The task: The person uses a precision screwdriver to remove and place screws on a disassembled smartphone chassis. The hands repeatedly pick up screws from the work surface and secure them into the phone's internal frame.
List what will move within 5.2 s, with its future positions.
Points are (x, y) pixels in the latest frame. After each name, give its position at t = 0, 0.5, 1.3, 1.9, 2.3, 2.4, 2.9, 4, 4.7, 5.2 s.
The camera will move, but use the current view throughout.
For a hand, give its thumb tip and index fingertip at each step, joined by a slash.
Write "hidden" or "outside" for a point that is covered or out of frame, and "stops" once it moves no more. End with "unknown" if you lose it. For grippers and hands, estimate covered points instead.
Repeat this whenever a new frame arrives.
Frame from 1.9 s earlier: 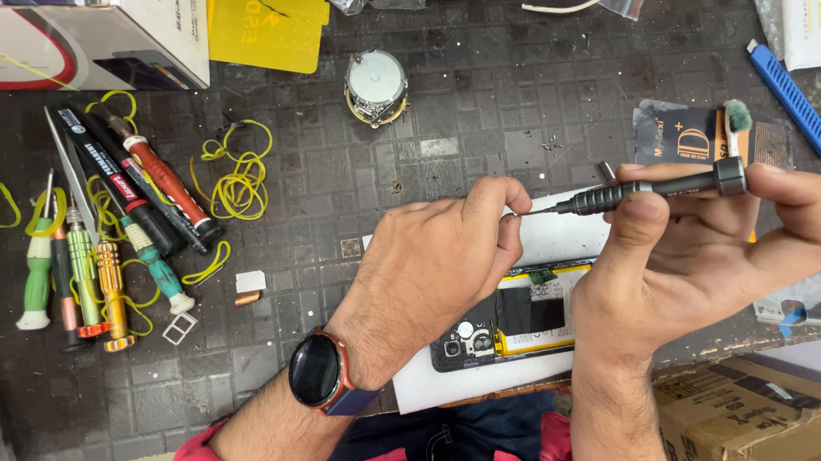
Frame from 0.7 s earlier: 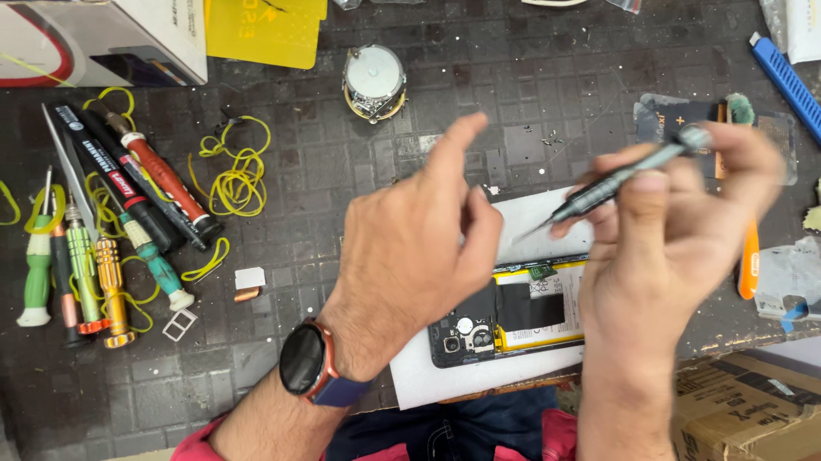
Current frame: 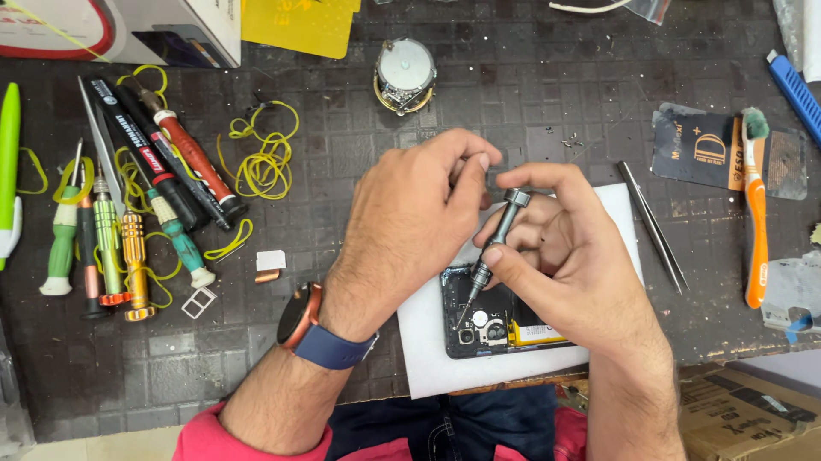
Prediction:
dark gray precision screwdriver: (494, 252) (489, 251) (489, 252) (482, 314) (471, 338) (468, 335) (468, 333) (466, 331) (461, 333) (464, 341)
left hand: (482, 159)/(492, 161) (486, 162)/(491, 167) (488, 163)/(492, 167) (490, 164)/(494, 168) (486, 164)/(491, 164) (487, 165)/(492, 165) (488, 164)/(491, 165) (475, 130)/(485, 126) (423, 130)/(385, 118) (412, 108)/(383, 130)
right hand: (494, 255)/(504, 181) (488, 250)/(502, 182) (483, 256)/(501, 183) (476, 339)/(487, 310) (489, 393)/(483, 372) (486, 401)/(479, 364) (482, 381)/(481, 366) (479, 364)/(469, 353) (466, 373)/(464, 360) (468, 391)/(467, 373)

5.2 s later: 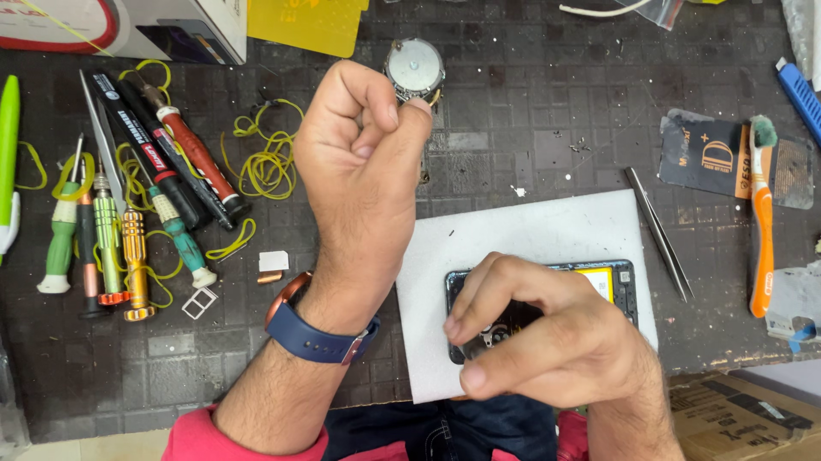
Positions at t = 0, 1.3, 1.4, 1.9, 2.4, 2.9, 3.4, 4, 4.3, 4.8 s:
dark gray precision screwdriver: (472, 347) (477, 340) (476, 341) (489, 358) (474, 339) (490, 347) (481, 339) (535, 216) (500, 202) (491, 206)
left hand: (423, 110)/(394, 133) (442, 115)/(410, 138) (440, 117)/(408, 135) (442, 116)/(411, 132) (442, 118)/(411, 133) (441, 117)/(413, 131) (446, 118)/(418, 141) (400, 91)/(369, 126) (414, 99)/(385, 132) (417, 100)/(391, 131)
right hand: (475, 397)/(476, 380) (466, 395)/(493, 362) (469, 399)/(494, 361) (490, 402)/(501, 397) (460, 387)/(474, 368) (493, 390)/(495, 368) (469, 386)/(487, 361) (545, 219)/(600, 218) (516, 203)/(541, 223) (510, 211)/(526, 229)

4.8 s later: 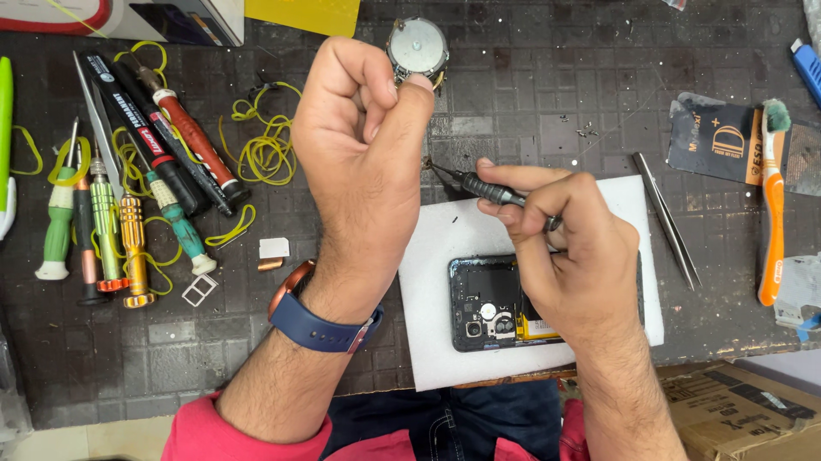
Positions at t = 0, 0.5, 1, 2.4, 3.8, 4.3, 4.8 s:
dark gray precision screwdriver: (496, 193) (624, 158) (623, 170) (649, 268) (641, 206) (631, 168) (725, 210)
tiny screw: (430, 161) (532, 121) (532, 140) hidden hidden hidden hidden
left hand: (419, 81)/(392, 114) (492, 104)/(506, 123) (521, 126)/(517, 156) (577, 194)/(549, 223) (549, 165)/(514, 204) (578, 195)/(576, 199) (583, 208)/(590, 194)
right hand: (516, 198)/(533, 217) (659, 157)/(695, 163) (658, 171)/(696, 176) (581, 212)/(605, 200) (668, 192)/(716, 191) (608, 182)/(675, 131) (704, 210)/(702, 199)

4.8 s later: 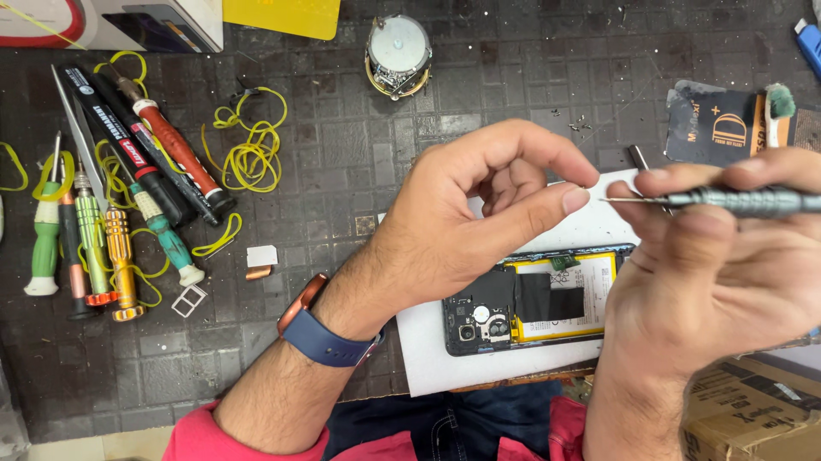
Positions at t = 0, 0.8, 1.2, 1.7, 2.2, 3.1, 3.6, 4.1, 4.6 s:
dark gray precision screwdriver: (725, 200) (729, 203) (725, 214) (724, 196) (699, 304) (589, 343) (573, 369) (573, 366) (571, 375)
tiny screw: hidden (595, 203) (597, 196) (589, 206) (569, 318) (505, 344) (499, 339) (501, 339) hidden
left hand: (575, 202)/(582, 187) (581, 214)/(578, 203) (585, 210)/(583, 193) (516, 123)/(552, 150) (525, 136)/(534, 160) (533, 143)/(537, 161) (532, 143)/(534, 166) stops
right hand: (701, 200)/(701, 188) (700, 206)/(657, 217) (705, 204)/(687, 205) (699, 190)/(704, 182) (643, 297)/(805, 274) (549, 347)/(670, 325) (586, 403)/(612, 379) (548, 378)/(616, 376) (555, 383)/(595, 363)

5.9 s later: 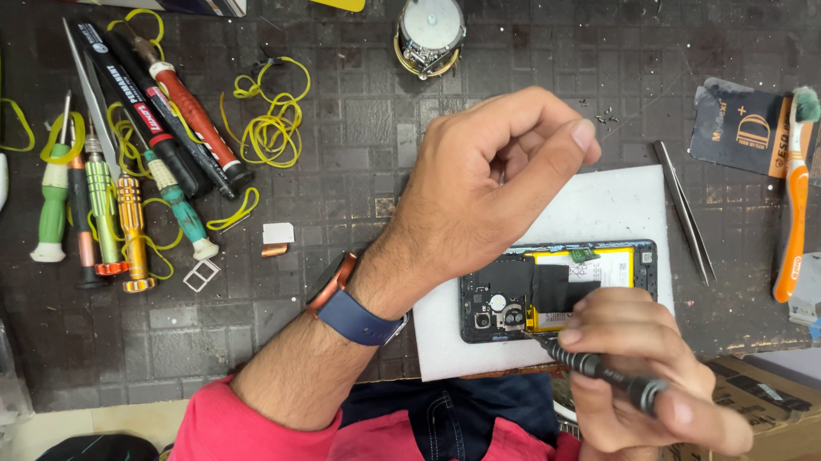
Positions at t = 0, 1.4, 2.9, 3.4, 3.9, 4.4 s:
dark gray precision screwdriver: (595, 366) (591, 374) (568, 383) (701, 98) (658, 116) (719, 114)
right hand: (570, 370)/(646, 389) (543, 373)/(663, 393) (544, 363)/(541, 352) (664, 126)/(680, 110) (630, 124)/(651, 107) (696, 108)/(699, 123)

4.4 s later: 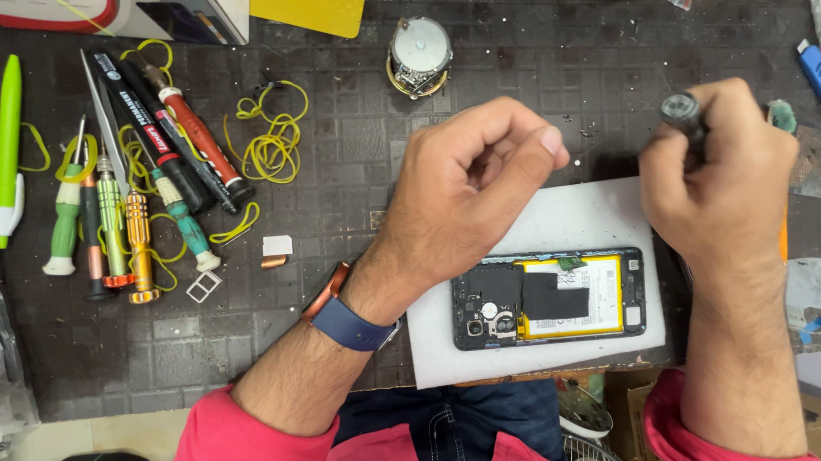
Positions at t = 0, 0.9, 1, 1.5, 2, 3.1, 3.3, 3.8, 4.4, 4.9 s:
dark gray precision screwdriver: (689, 124) (672, 241) (672, 245) (692, 256) (748, 188) (738, 213) stops
tiny screw: hidden (601, 203) hidden hidden hidden (612, 248) (615, 248) (609, 247) (613, 238) hidden
left hand: (553, 144)/(554, 158) (593, 214)/(589, 196) (595, 219)/(591, 202) (600, 237)/(592, 224) (592, 206)/(585, 204) (602, 247)/(602, 243) (600, 248)/(605, 242) (600, 252)/(598, 243) (600, 239)/(604, 234) (618, 236)/(615, 228)
right hand: (667, 119)/(671, 133) (604, 197)/(622, 187) (607, 198)/(620, 187) (626, 210)/(636, 205) (756, 208)/(760, 193) (733, 235)/(763, 190) (729, 236)/(764, 183) (713, 246)/(758, 189) (725, 241)/(762, 188) (721, 240)/(763, 176)

